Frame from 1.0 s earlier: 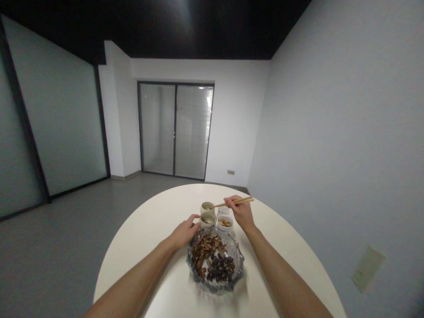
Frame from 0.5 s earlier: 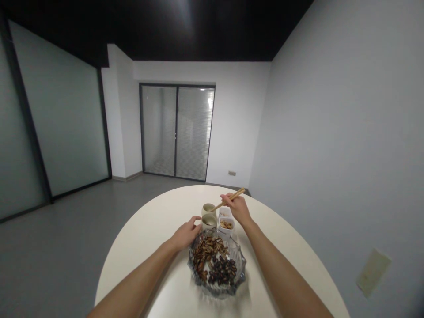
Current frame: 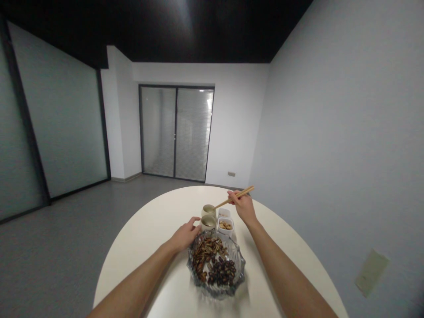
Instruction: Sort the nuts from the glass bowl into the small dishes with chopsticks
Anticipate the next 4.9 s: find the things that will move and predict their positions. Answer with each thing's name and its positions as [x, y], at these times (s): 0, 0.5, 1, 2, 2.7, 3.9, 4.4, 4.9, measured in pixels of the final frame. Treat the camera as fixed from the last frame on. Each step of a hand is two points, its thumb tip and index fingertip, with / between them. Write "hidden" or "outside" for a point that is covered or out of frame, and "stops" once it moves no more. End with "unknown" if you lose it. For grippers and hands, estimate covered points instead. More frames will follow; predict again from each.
pair of wooden chopsticks: [233, 199] [251, 226] [242, 240] [244, 240] [245, 243] [245, 242] [253, 229] [237, 213]
left hand: [202, 225]/[202, 221] [202, 227]/[201, 227] [203, 236]/[197, 241] stops
right hand: [229, 190]/[228, 198] [251, 212]/[247, 223] [237, 229]/[236, 240] [238, 231]/[232, 230] [241, 229]/[242, 244] [240, 231]/[242, 247] [248, 219]/[244, 230] [231, 206]/[232, 218]

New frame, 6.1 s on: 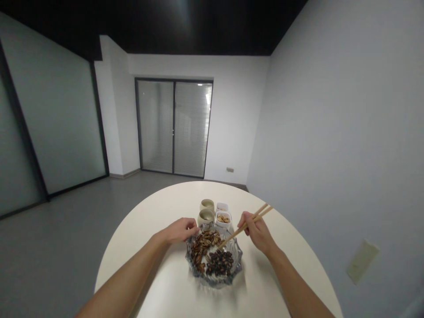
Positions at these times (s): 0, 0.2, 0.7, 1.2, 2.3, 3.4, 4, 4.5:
pair of wooden chopsticks: [244, 226] [244, 226] [243, 228] [244, 224] [242, 225] [242, 226] [245, 206] [232, 200]
right hand: [244, 211]/[239, 228] [243, 211]/[239, 228] [237, 215]/[240, 231] [239, 214]/[239, 227] [237, 216]/[238, 229] [237, 215]/[239, 230] [240, 197]/[237, 209] [226, 194]/[226, 204]

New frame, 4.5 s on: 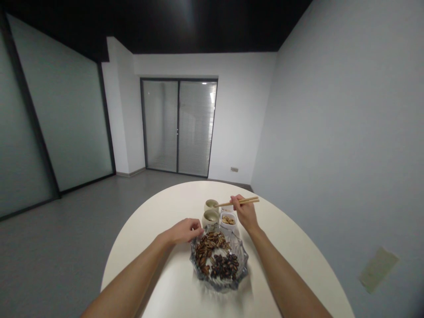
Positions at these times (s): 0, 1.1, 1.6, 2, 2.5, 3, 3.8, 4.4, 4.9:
pair of wooden chopsticks: [238, 202] [249, 212] [247, 224] [243, 225] [244, 227] [244, 226] [243, 230] [247, 229] [253, 224]
right hand: [232, 196]/[232, 206] [242, 204]/[241, 213] [243, 213]/[243, 226] [239, 217]/[242, 229] [239, 217]/[241, 231] [239, 217]/[240, 228] [235, 220]/[235, 227] [241, 219]/[234, 218] [246, 215]/[240, 212]

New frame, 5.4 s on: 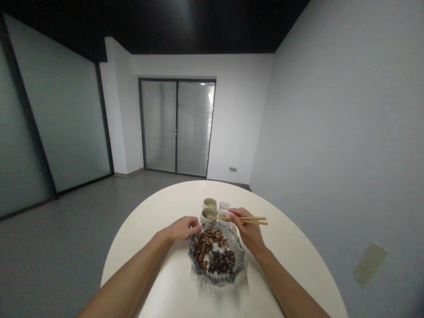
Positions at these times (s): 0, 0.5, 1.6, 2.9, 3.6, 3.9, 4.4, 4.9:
pair of wooden chopsticks: [240, 219] [244, 223] [242, 224] [244, 220] [235, 193] [233, 197] [245, 209] [246, 218]
right hand: [231, 214]/[227, 213] [239, 213]/[235, 217] [235, 216]/[232, 219] [239, 211]/[235, 213] [229, 188]/[227, 187] [227, 194]/[225, 194] [237, 205]/[235, 207] [239, 212]/[238, 219]

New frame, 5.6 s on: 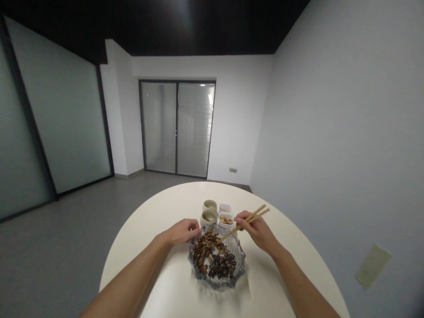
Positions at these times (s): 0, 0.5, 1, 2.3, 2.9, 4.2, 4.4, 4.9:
pair of wooden chopsticks: [244, 223] [244, 224] [244, 225] [248, 225] [253, 220] [245, 228] stops
right hand: [236, 218]/[234, 223] [237, 218]/[235, 222] [236, 219]/[236, 225] [242, 215]/[247, 228] [246, 211]/[247, 226] [239, 216]/[241, 230] stops

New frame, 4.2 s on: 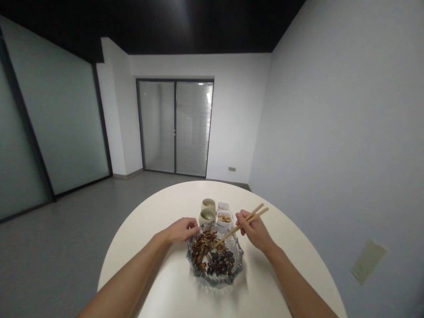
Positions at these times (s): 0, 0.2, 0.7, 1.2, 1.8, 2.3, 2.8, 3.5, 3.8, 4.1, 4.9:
pair of wooden chopsticks: [242, 225] [241, 227] [243, 225] [242, 226] [244, 223] [247, 221] [243, 221] [251, 220] [245, 223] [242, 225] [242, 228]
right hand: [237, 213]/[238, 227] [235, 215]/[239, 230] [237, 214]/[239, 229] [235, 215]/[239, 230] [240, 212]/[241, 225] [243, 211]/[240, 223] [238, 213]/[236, 224] [248, 209]/[241, 220] [246, 211]/[240, 223] [242, 213]/[237, 225] [236, 215]/[237, 229]

